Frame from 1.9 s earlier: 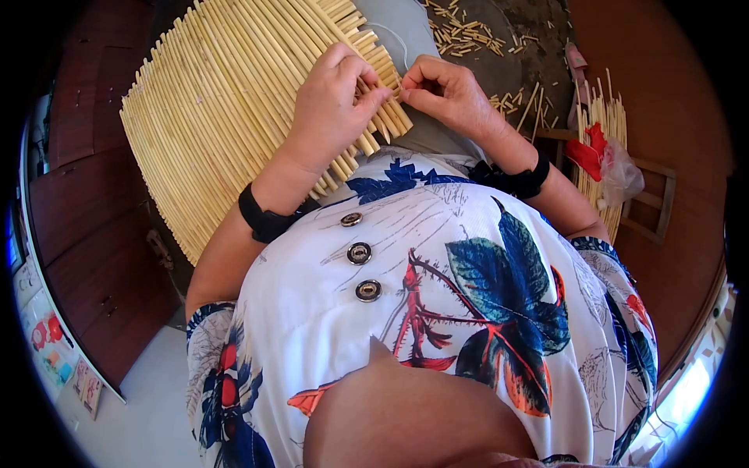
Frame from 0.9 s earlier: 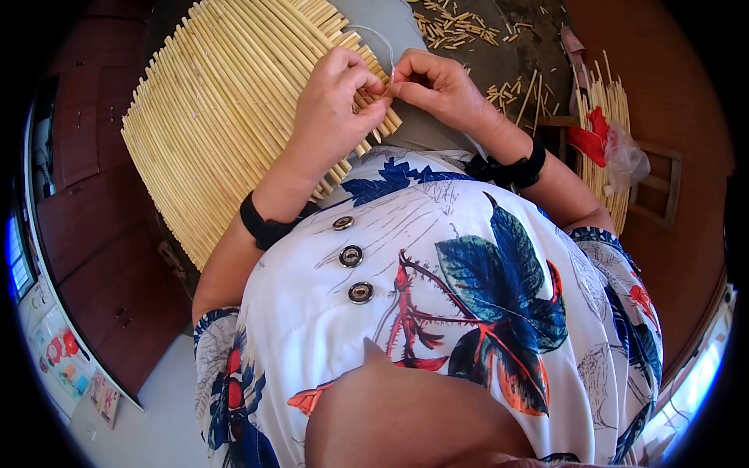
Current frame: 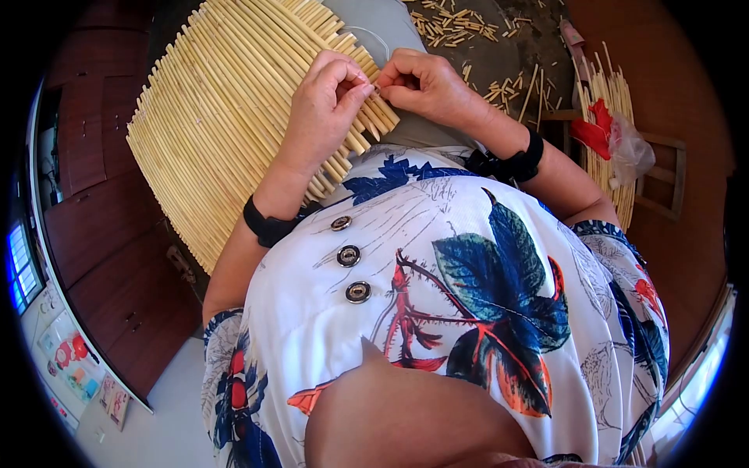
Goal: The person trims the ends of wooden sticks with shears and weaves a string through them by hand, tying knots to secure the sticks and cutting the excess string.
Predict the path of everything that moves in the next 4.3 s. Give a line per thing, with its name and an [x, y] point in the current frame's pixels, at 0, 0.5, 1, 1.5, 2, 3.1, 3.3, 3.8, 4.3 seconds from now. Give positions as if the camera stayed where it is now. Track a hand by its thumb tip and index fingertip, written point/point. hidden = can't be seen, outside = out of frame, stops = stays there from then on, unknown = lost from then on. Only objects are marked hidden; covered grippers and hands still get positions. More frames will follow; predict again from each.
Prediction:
thin white string: [376, 83] [371, 91] [374, 90] [367, 97] [375, 94] [378, 85] [378, 77] [380, 80] [373, 90]
left hand: [369, 84]/[361, 81] [363, 100]/[360, 99] [366, 107]/[358, 102] [355, 101]/[367, 77] [373, 99]/[360, 91] [374, 108]/[360, 108] [381, 91]/[374, 98] [384, 81]/[376, 90] [355, 87]/[342, 91]
right hand: [384, 91]/[383, 85] [389, 91]/[384, 87] [388, 91]/[393, 84] [390, 90]/[396, 82] [389, 77]/[393, 72] [374, 77]/[376, 95] stops

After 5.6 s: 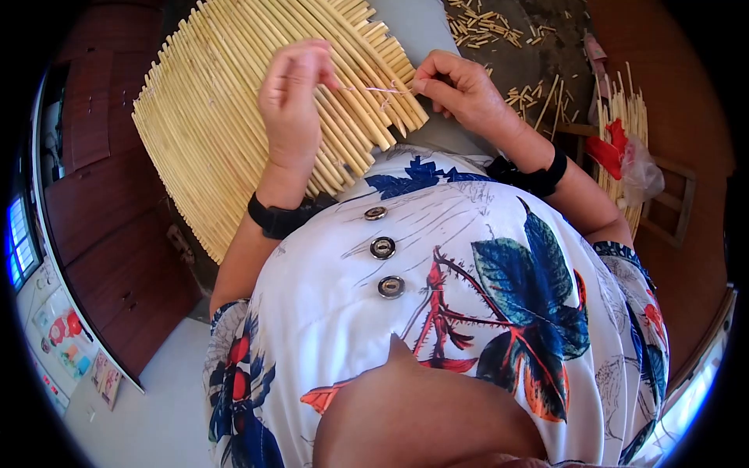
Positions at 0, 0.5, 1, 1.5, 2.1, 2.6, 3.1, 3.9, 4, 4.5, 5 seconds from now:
thin white string: [384, 90] [386, 90] [406, 82] [395, 81] [424, 85] [411, 80] [412, 80] [409, 79] stops
woven mat of wooden sticks: [259, 111] [255, 113] [262, 103] stops
left hand: [319, 60]/[327, 60] [354, 76]/[356, 57] [394, 81]/[392, 73] [364, 88]/[373, 79] [401, 88]/[402, 71] [395, 92]/[397, 75] [402, 87]/[398, 75] [401, 84]/[396, 76] stops
right hand: [415, 83]/[418, 84] [414, 80]/[416, 81] [418, 79]/[423, 75] [426, 74]/[416, 71] [559, 275]/[543, 225] [416, 85]/[403, 65] [419, 78]/[418, 68] stops

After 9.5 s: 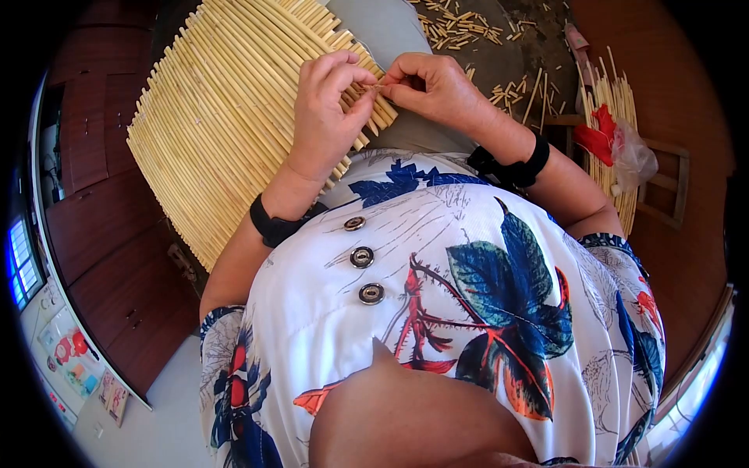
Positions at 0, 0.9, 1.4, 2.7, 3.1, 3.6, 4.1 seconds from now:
woven mat of wooden sticks: [245, 117] [250, 101] [250, 103] [249, 107] stops
left hand: [370, 91]/[366, 80] [364, 100]/[371, 95] [365, 96]/[371, 92] [364, 94]/[368, 91] stops
right hand: [388, 88]/[391, 84] [382, 74]/[358, 65] [382, 78]/[383, 71] [396, 70]/[403, 68] [382, 62]/[382, 72] [379, 69]/[380, 71] [386, 67]/[390, 62]

